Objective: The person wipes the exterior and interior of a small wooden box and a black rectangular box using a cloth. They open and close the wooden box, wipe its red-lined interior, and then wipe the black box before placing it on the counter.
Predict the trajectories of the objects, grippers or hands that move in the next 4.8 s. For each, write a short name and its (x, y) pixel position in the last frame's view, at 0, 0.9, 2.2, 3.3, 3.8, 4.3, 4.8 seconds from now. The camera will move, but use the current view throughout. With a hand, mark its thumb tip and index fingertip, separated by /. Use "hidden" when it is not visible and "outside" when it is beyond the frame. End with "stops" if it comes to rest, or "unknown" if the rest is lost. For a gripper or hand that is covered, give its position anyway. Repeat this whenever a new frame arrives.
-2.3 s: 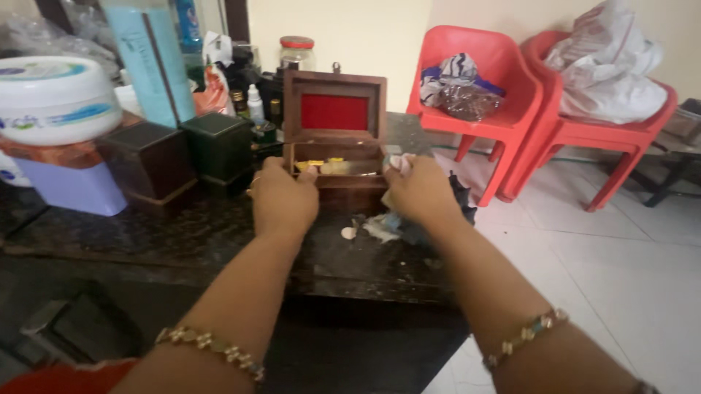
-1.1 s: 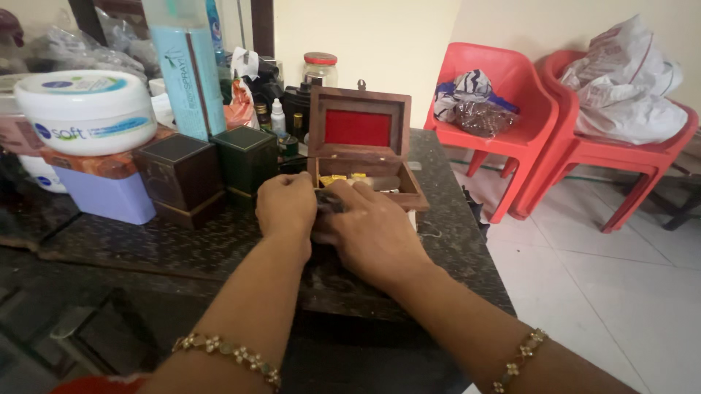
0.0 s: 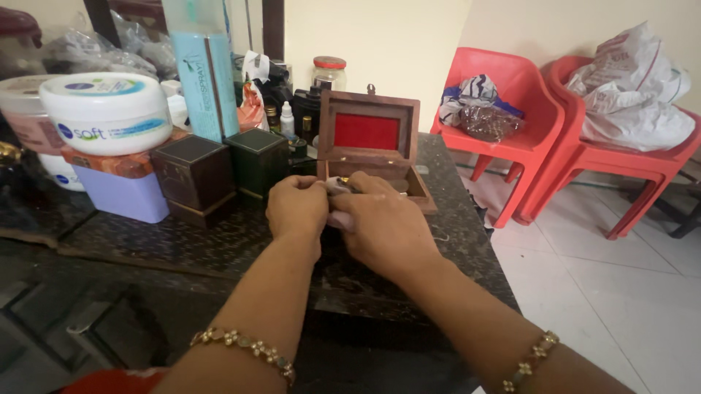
blue and white cleaning cloth: (340, 210) (344, 201) (367, 223) (384, 215) (415, 220) (425, 202) (436, 221)
left hand: (321, 186)/(317, 183) (322, 187)/(318, 184) (323, 186)/(319, 183) (325, 186)/(317, 181) (353, 185)/(318, 170) (355, 191)/(323, 176) (360, 192)/(332, 180)
right hand: (338, 221)/(339, 205) (344, 202)/(341, 191) (365, 228)/(352, 217) (380, 203)/(376, 197) (426, 180)/(420, 181) (416, 159)/(418, 175) (423, 167)/(428, 181)

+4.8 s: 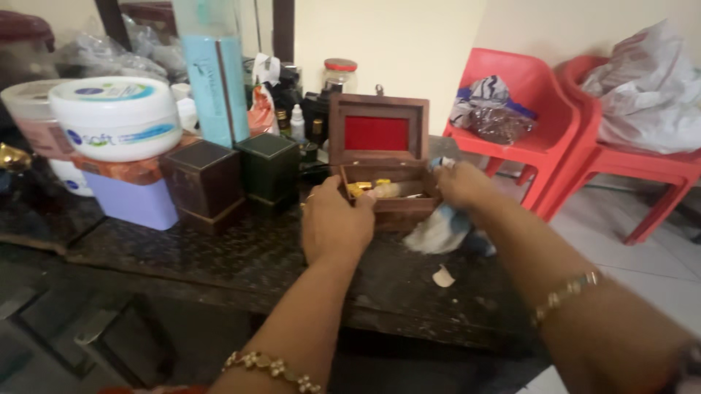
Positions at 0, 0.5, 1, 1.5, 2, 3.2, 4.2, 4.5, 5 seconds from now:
small wooden box with red-lined lid: (381, 170) (377, 168) (373, 160) (373, 160) (379, 166) (426, 197) (422, 162) (431, 164) (473, 159)
blue and white cleaning cloth: (447, 224) (448, 231) (409, 196) (348, 200) (351, 212) (351, 185) (339, 140) (348, 151) (393, 205)
left hand: (370, 195)/(342, 181) (370, 191)/(342, 182) (342, 139)/(330, 149) (314, 163)/(302, 126) (330, 175)/(316, 170) (368, 188)/(348, 160) (330, 90)/(365, 110) (341, 110)/(367, 126) (368, 153)/(389, 182)
right hand: (435, 168)/(439, 183) (450, 184)/(453, 197) (411, 127)/(410, 139) (367, 233)/(370, 195) (394, 204)/(433, 155) (458, 175)/(443, 196) (470, 136)/(450, 143) (484, 131)/(468, 133) (510, 136)/(481, 146)

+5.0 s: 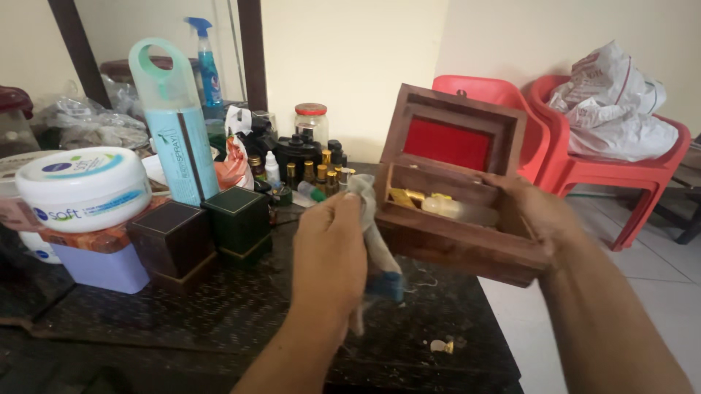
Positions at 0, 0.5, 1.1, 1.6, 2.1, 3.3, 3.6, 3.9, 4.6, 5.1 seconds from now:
small wooden box with red-lined lid: (455, 192) (423, 199) (426, 195) (474, 180) (384, 204) (402, 185) (419, 180) (426, 180) (442, 179) (396, 225)
blue and white cleaning cloth: (376, 246) (331, 250) (342, 280) (394, 251) (385, 331) (446, 335) (409, 310) (380, 291) (376, 271) (291, 279)
left hand: (348, 200)/(371, 225) (332, 180)/(352, 194) (330, 178)/(354, 198) (370, 189)/(377, 209) (308, 196)/(339, 189) (340, 216)/(391, 200) (343, 225)/(375, 209) (333, 200)/(371, 188) (316, 176)/(354, 169) (289, 164)/(324, 173)
right hand: (486, 170)/(463, 178) (459, 172)/(447, 170) (463, 168)/(460, 163) (511, 161)/(508, 161) (428, 173)/(405, 185) (455, 166)/(451, 168) (470, 163)/(464, 162) (467, 172)/(455, 176) (485, 171)/(464, 180) (436, 193)/(421, 203)

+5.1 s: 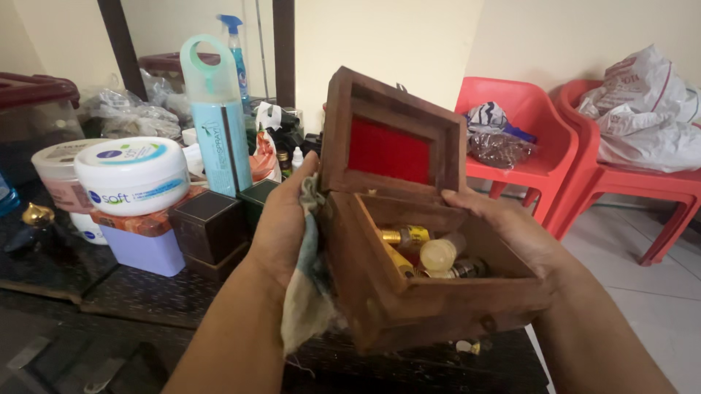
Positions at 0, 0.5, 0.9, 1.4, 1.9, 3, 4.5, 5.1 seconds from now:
small wooden box with red-lined lid: (411, 224) (402, 216) (392, 235) (367, 272) (369, 273) (372, 276) (401, 222) (403, 225)
blue and white cleaning cloth: (309, 274) (323, 314) (318, 282) (293, 329) hidden (273, 234) hidden (263, 306)
left hand: (310, 161)/(344, 171) (339, 177)/(343, 187) (315, 154)/(332, 171) (284, 135)/(333, 141) (295, 128)/(334, 147) (287, 128)/(331, 127) (316, 252)/(330, 224) (364, 288)/(342, 236)
right hand: (452, 194)/(435, 203) (441, 194)/(428, 184) (440, 207)/(427, 184) (425, 228)/(410, 190) (429, 228)/(416, 188) (421, 232)/(407, 193) (434, 207)/(443, 197) (447, 170)/(467, 162)

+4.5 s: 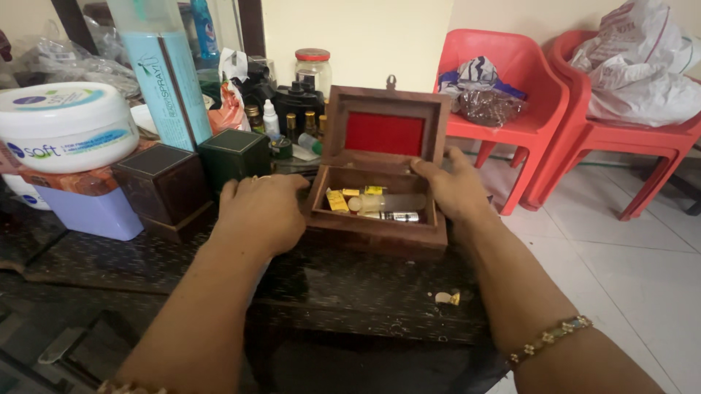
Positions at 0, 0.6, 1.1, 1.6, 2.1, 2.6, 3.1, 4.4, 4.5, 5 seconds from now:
small wooden box with red-lined lid: (381, 181) (383, 183) (380, 187) (378, 185) (368, 176) (369, 186) (376, 186) (373, 189) stops
left hand: (289, 213)/(304, 184) (339, 247)/(316, 196) (351, 253)/(319, 196) (353, 247)/(320, 192) (355, 226)/(317, 183) (358, 222)/(312, 113) (368, 229)/(353, 166) (362, 230)/(347, 184) (355, 215)/(348, 187) (366, 217)/(347, 176)
right hand: (415, 163)/(426, 153) (429, 122)/(452, 115) (386, 107)/(406, 87) (389, 105)/(394, 97) (388, 142)/(395, 109) (389, 179)/(394, 142) (392, 212)/(395, 172) (412, 222)/(395, 183) (402, 211)/(394, 185) (378, 226)/(391, 183)

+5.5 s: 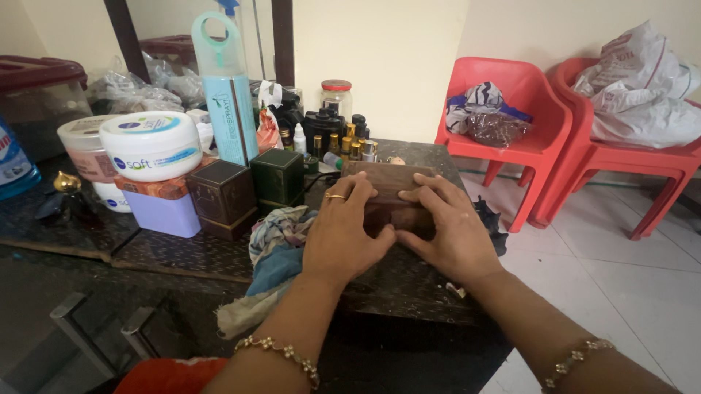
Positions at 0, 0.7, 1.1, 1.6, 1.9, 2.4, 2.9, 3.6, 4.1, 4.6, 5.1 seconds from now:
small wooden box with red-lined lid: (389, 199) (391, 200) (391, 201) (390, 200) (389, 197) (401, 200) (401, 200) (370, 198) (385, 193) (376, 219) (371, 193)
blue and white cleaning cloth: (274, 263) (274, 263) (274, 263) (274, 263) (274, 263) (293, 282) (286, 231) (386, 180) (418, 194) (367, 195) (394, 204)
left hand: (387, 226)/(372, 192) (391, 231)/(374, 184) (389, 233)/(374, 187) (387, 232)/(374, 188) (386, 233)/(372, 192) (312, 197)/(313, 188) (304, 143)/(303, 147) (381, 214)/(358, 159) (376, 219)/(350, 170) (366, 214)/(353, 177) (369, 214)/(347, 174)
right hand: (402, 235)/(406, 195) (405, 240)/(410, 194) (403, 240)/(409, 196) (404, 237)/(408, 194) (403, 235)/(407, 191) (292, 255)/(299, 216) (303, 191)/(307, 185) (381, 174)/(381, 154) (423, 180)/(425, 173) (352, 167)/(352, 161) (406, 186)/(412, 167)

